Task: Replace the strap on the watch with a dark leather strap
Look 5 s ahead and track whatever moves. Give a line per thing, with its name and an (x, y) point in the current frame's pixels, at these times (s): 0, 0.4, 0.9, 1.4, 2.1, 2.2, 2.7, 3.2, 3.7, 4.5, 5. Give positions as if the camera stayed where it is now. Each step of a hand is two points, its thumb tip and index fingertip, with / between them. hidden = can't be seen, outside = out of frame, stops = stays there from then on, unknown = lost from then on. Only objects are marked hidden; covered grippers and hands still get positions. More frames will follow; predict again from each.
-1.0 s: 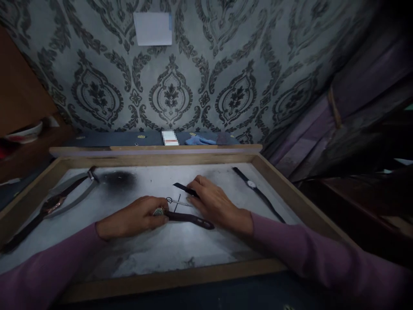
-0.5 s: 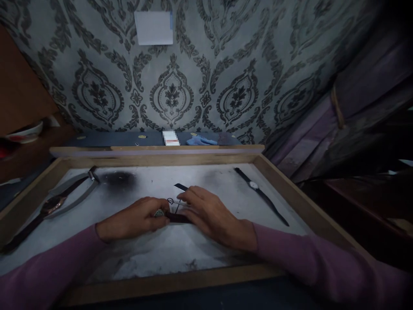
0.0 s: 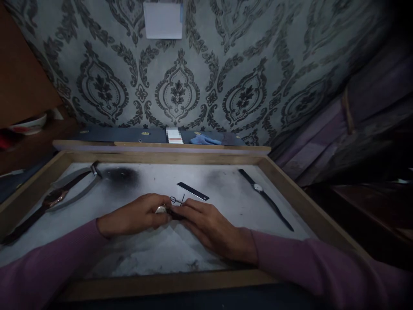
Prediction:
dark brown leather strap: (177, 214) (175, 214) (181, 210) (190, 205) (189, 204) (189, 204) (189, 205) (189, 206) (187, 205) (190, 206) (192, 206)
left hand: (172, 217)/(173, 219) (173, 217)/(171, 218) (170, 213)/(171, 213) (171, 216)/(165, 219) (168, 211)/(157, 215) (168, 211)/(157, 215) (168, 211)/(157, 215) (168, 212)/(159, 216) (168, 213)/(160, 218) (170, 214)/(164, 219) (171, 212)/(166, 217)
right hand: (183, 219)/(169, 211) (183, 219)/(167, 213) (182, 215)/(171, 206) (189, 207)/(177, 199) (189, 206)/(177, 199) (190, 206)/(177, 199) (189, 208)/(176, 200) (189, 207)/(176, 200) (189, 208)/(175, 201) (186, 209)/(179, 202) (186, 208)/(181, 207)

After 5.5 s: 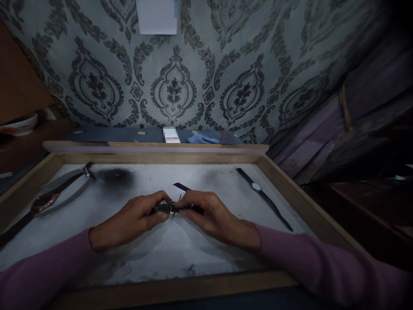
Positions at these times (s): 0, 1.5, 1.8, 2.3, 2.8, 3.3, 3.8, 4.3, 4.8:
flat black blade: (182, 187) (182, 187) (182, 187) (182, 187) (182, 187) (184, 187) (185, 190) (184, 188) (177, 201)
left hand: (169, 213)/(169, 214) (176, 216)/(171, 217) (181, 211)/(172, 214) (179, 209)/(172, 214) (179, 213)/(173, 216) (179, 214)/(174, 217) stops
right hand: (182, 210)/(175, 211) (183, 208)/(176, 209) (182, 208)/(177, 207) (181, 210)/(177, 210) (181, 208)/(178, 209) (190, 191)/(190, 189) (192, 193)/(191, 190) (191, 193)/(185, 190) (193, 208)/(183, 208)

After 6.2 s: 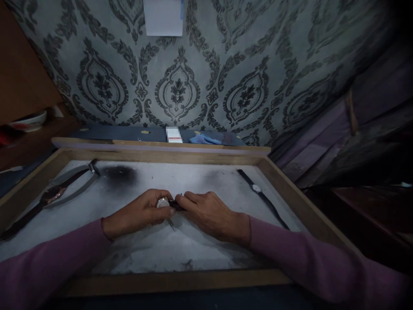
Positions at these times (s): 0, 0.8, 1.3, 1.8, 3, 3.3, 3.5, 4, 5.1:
round metal wristwatch: (163, 203) (164, 202) (165, 204) (164, 201) (164, 196) (163, 195) (162, 194) (163, 196) (165, 198)
dark brown leather strap: (179, 208) (181, 205) (182, 206) (181, 204) (182, 201) (183, 202) (180, 201) (181, 198) (182, 194)
flat black blade: (174, 204) (177, 201) (178, 203) (176, 201) (179, 199) (183, 199) (187, 197) (190, 191) (194, 188)
left hand: (180, 213)/(175, 209) (180, 213)/(174, 210) (180, 215)/(175, 212) (179, 214)/(174, 209) (181, 207)/(174, 205) (183, 205)/(172, 204) (180, 204)/(171, 204) (176, 207)/(170, 200) (177, 208)/(167, 209)
right hand: (179, 208)/(178, 205) (179, 208)/(179, 207) (181, 208)/(179, 207) (181, 207)/(177, 204) (182, 204)/(177, 201) (181, 208)/(178, 202) (183, 201)/(182, 204) (179, 198)/(175, 197) (182, 194)/(173, 192)

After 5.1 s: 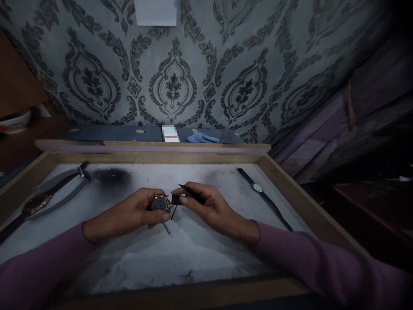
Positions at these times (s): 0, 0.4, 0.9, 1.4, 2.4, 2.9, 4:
flat black blade: (192, 193) (192, 195) (193, 200) (194, 199) (194, 203) (192, 203) (191, 204)
left hand: (173, 216)/(163, 216) (171, 216)/(160, 215) (166, 215)/(160, 217) (166, 214)/(161, 217) (166, 217)/(159, 218) (171, 216)/(161, 217) (171, 219)/(172, 216)
right hand: (180, 199)/(170, 197) (180, 201)/(170, 200) (180, 203)/(171, 203) (181, 201)/(170, 201) (181, 203)/(171, 203) (180, 206)/(171, 204) (178, 209)/(181, 211)

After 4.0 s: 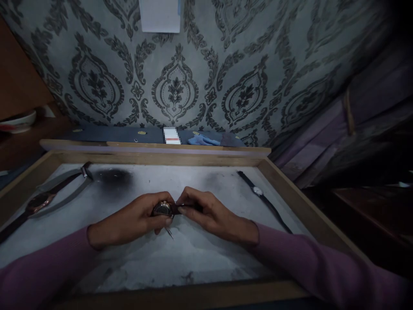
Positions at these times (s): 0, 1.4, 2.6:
flat black blade: (192, 206) (183, 195) (179, 206)
right hand: (180, 210)/(183, 212) (182, 201)/(181, 208) (186, 210)/(183, 217)

